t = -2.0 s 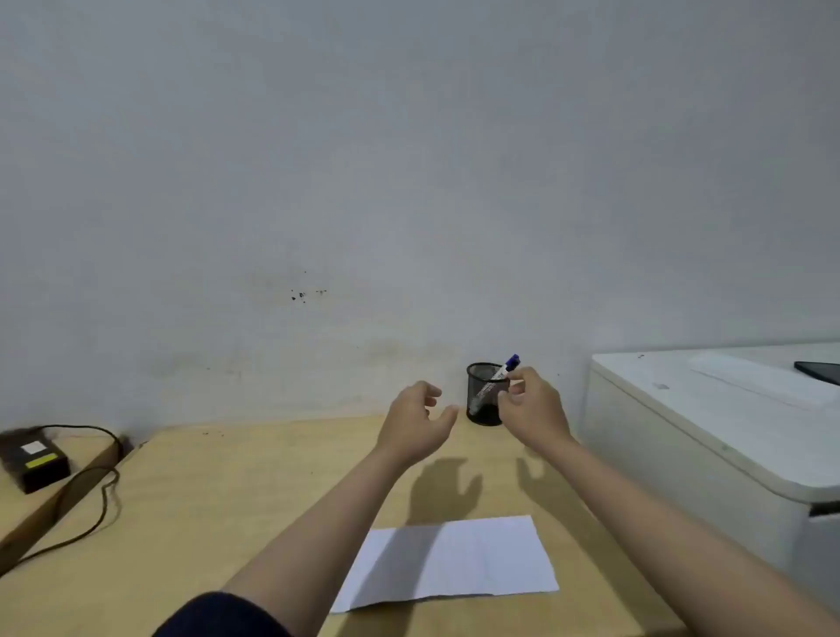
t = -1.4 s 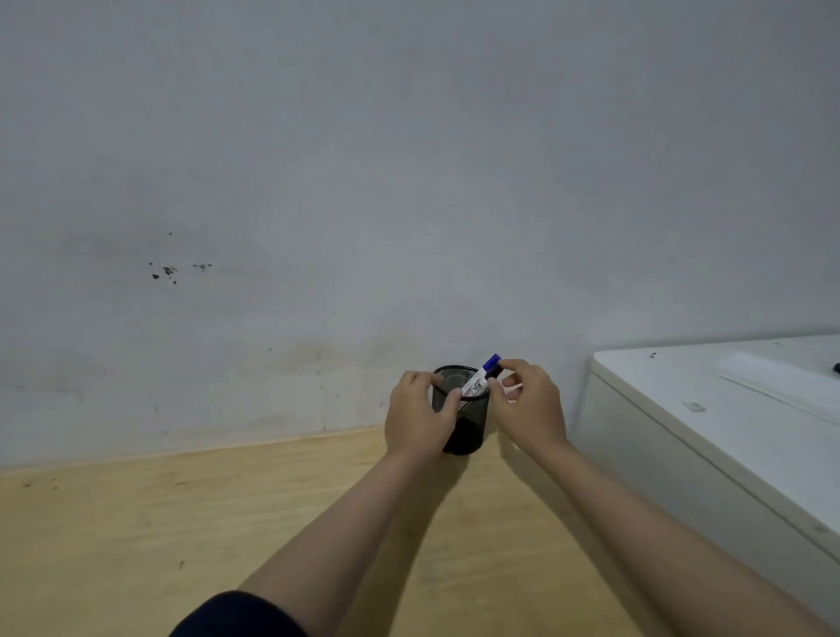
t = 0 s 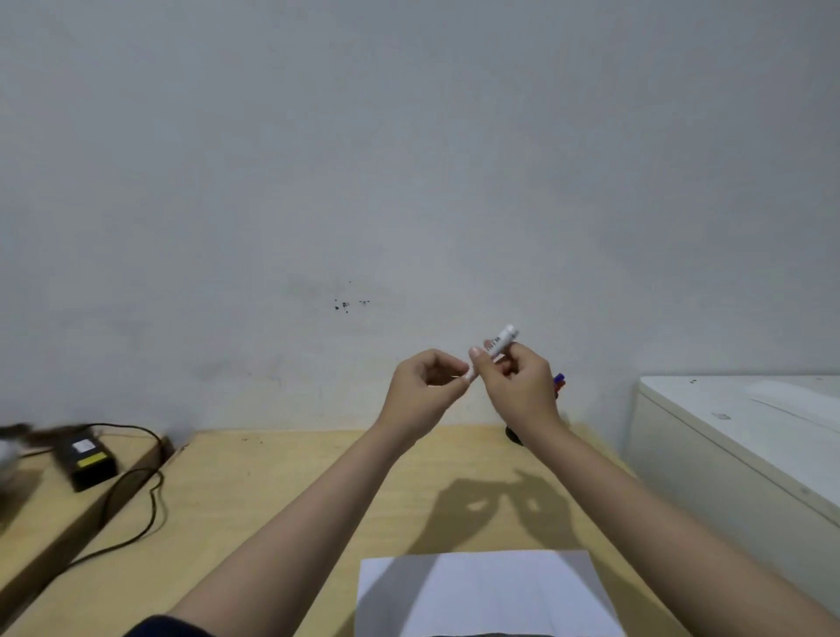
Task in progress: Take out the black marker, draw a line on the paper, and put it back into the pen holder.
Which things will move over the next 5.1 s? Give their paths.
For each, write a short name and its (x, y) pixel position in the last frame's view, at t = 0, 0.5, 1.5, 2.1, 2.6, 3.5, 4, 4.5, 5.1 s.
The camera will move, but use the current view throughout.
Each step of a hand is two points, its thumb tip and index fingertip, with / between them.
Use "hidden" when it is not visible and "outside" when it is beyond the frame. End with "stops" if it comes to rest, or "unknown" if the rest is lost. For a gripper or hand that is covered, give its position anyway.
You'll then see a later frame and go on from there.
white marker with black tip: (491, 355) (466, 371) (523, 396) (489, 460) (429, 503) (415, 540) (417, 543) (457, 500) (508, 488)
black marker cap: hidden hidden (439, 452) (410, 501) (407, 501) (401, 500) (401, 500) (401, 500) (438, 487)
left hand: (471, 377)/(466, 376) (438, 412)/(433, 400) (433, 452)/(438, 454) (409, 513)/(411, 490) (365, 590)/(359, 561) (368, 596)/(361, 582) (369, 598)/(359, 586) (372, 543)/(360, 549) (431, 487)/(432, 480)
right hand: (476, 347)/(481, 361) (443, 368)/(443, 382) (510, 388)/(501, 397) (462, 448)/(473, 461) (391, 502)/(395, 510) (379, 544)/(381, 555) (378, 552)/(383, 561) (422, 488)/(417, 487) (470, 486)/(465, 479)

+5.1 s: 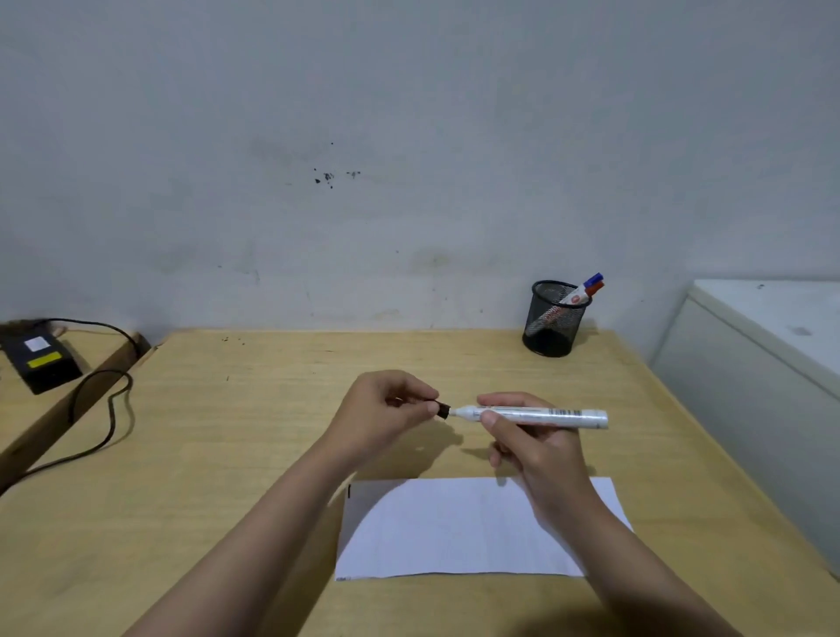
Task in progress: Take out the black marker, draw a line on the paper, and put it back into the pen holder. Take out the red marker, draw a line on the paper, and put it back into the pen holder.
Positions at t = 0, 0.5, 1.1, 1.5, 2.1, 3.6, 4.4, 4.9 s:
white marker with black tip: (529, 416) (555, 411) (555, 405) (498, 363) (591, 301) (557, 313) stops
white marker with red tip: (563, 313) (563, 313) (563, 313) (563, 313) hidden (570, 291) (543, 297) (584, 333)
black marker cap: (441, 410) (457, 402) (464, 410) (426, 370) (619, 254) (590, 290) stops
red marker cap: (595, 288) (595, 288) (595, 288) (595, 288) hidden (590, 266) (522, 351) (495, 375)
left hand: (432, 408)/(434, 401) (449, 408)/(451, 398) (471, 426)/(470, 404) (449, 381)/(442, 365) (557, 290)/(547, 270) (563, 302)/(551, 287) (546, 308)/(543, 291) (528, 389)/(517, 378)
right hand: (481, 414)/(476, 404) (512, 415)/(503, 403) (502, 421)/(495, 401) (487, 403)/(488, 419) (602, 284)/(632, 228) (584, 264)/(586, 270) (584, 332)/(596, 303) (581, 295)/(578, 348)

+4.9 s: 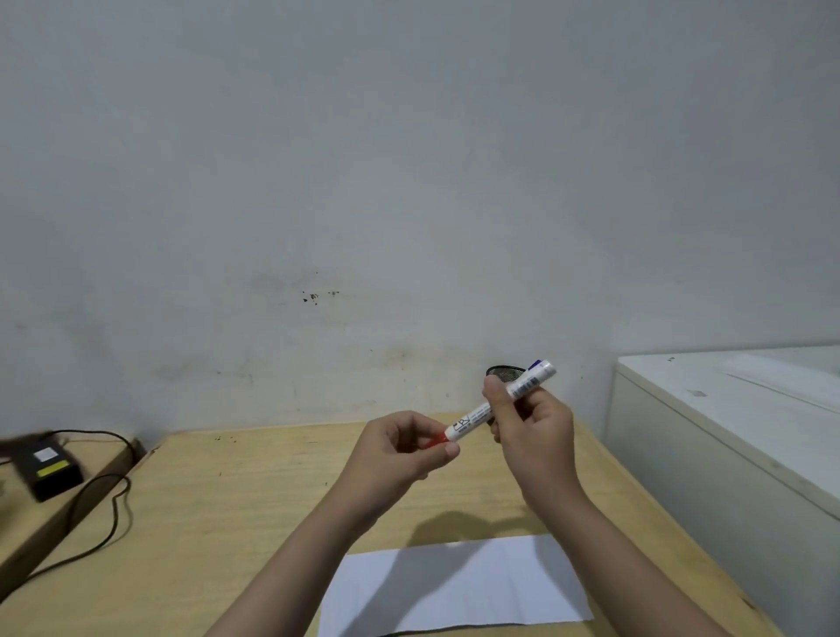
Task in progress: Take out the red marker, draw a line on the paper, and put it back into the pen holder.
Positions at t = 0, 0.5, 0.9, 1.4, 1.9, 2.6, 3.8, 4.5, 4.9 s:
white marker with red tip: (496, 403) (507, 402) (538, 393) (517, 433) (463, 487) (376, 536) (447, 488) (490, 484) (487, 479)
red marker cap: (437, 440) (451, 443) (430, 446) (358, 494) (359, 506) (359, 506) (360, 501) (417, 466) (413, 475)
left hand: (460, 448)/(453, 441) (456, 443)/(456, 447) (425, 443)/(436, 439) (354, 502)/(366, 484) (338, 527)/(336, 515) (337, 589)/(326, 566) (365, 504)/(376, 483) (413, 475)/(417, 463) (415, 482)/(423, 467)
right hand: (488, 377)/(497, 415) (460, 410)/(462, 437) (495, 389)/(486, 408) (476, 438)/(475, 452) (411, 489)/(425, 488) (347, 538)/(355, 556) (419, 478)/(410, 473) (456, 474)/(455, 476) (444, 479)/(443, 478)

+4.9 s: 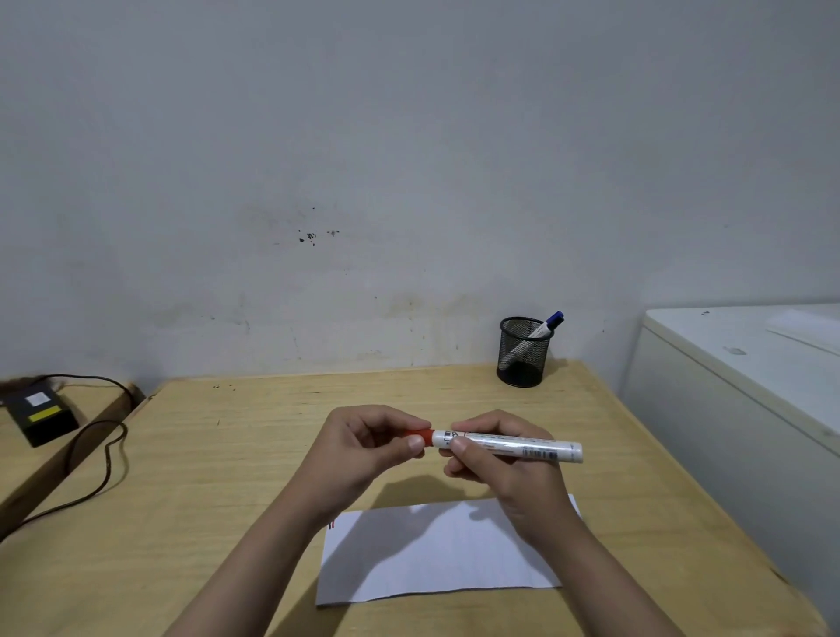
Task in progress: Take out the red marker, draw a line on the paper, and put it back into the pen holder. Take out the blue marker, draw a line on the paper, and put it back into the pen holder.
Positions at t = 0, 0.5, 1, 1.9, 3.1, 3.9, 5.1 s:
white marker with red tip: (504, 445) (458, 394) (571, 321) hidden (527, 344) stops
white marker with blue tip: (529, 343) (529, 343) (529, 343) (537, 334) (507, 397) (509, 393) (472, 430)
red marker cap: (419, 437) (421, 387) (591, 287) hidden (553, 319) stops
blue marker cap: (555, 319) (555, 319) (555, 319) (558, 312) (461, 468) (445, 448) (344, 467)
left hand: (422, 444)/(430, 428) (427, 390)/(431, 378) (507, 327)/(501, 311) (527, 324)/(515, 324) (492, 421)/(499, 406) (449, 454)/(455, 460) (344, 478)/(348, 448)
right hand: (453, 442)/(453, 441) (463, 423)/(477, 408) (565, 314)/(593, 266) (541, 303)/(554, 322) (496, 377)/(498, 375) (462, 403)/(467, 425) (422, 437)/(430, 450)

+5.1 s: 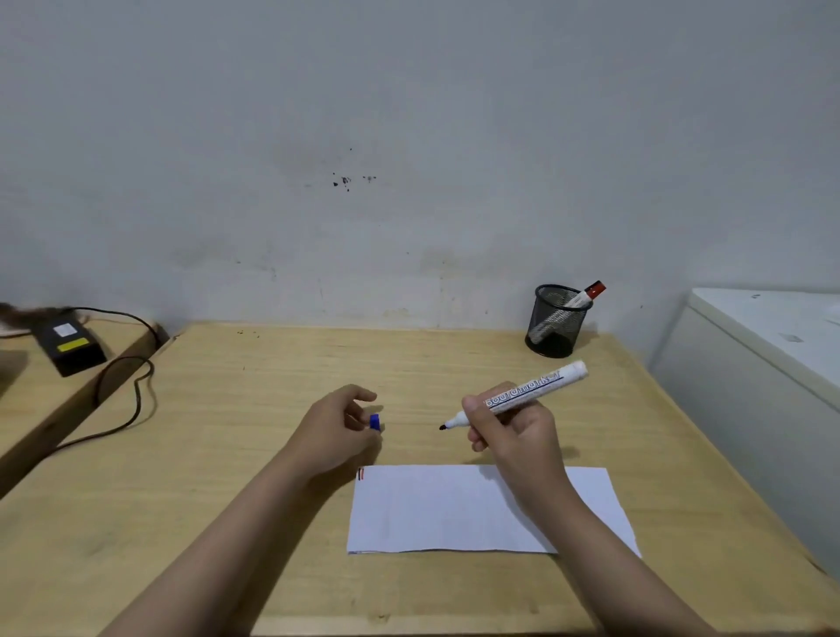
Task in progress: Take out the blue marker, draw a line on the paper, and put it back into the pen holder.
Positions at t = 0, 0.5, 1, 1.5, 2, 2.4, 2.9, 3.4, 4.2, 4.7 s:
white marker with blue tip: (514, 395) (422, 451) (419, 458) (418, 457) (459, 429) (507, 428) (536, 432) (538, 401) (617, 303) (582, 291)
blue marker cap: (374, 422) (371, 425) (371, 425) (371, 425) (373, 424) (400, 406) (455, 415) (455, 394) (637, 257) (607, 259)
left hand: (373, 433)/(377, 404) (361, 510)/(357, 469) (366, 498)/(361, 476) (366, 499)/(362, 473) (375, 432)/(375, 411) (401, 409)/(406, 401) (452, 418)/(459, 409) (458, 402)/(458, 388) (573, 286)/(560, 280) (562, 300)/(546, 293)
right hand: (463, 399)/(472, 412) (375, 452)/(383, 458) (380, 462)/(384, 470) (380, 469)/(384, 476) (415, 417)/(416, 421) (473, 413)/(457, 408) (495, 421)/(480, 414) (483, 398)/(476, 384) (621, 286)/(637, 235) (595, 277)/(604, 253)

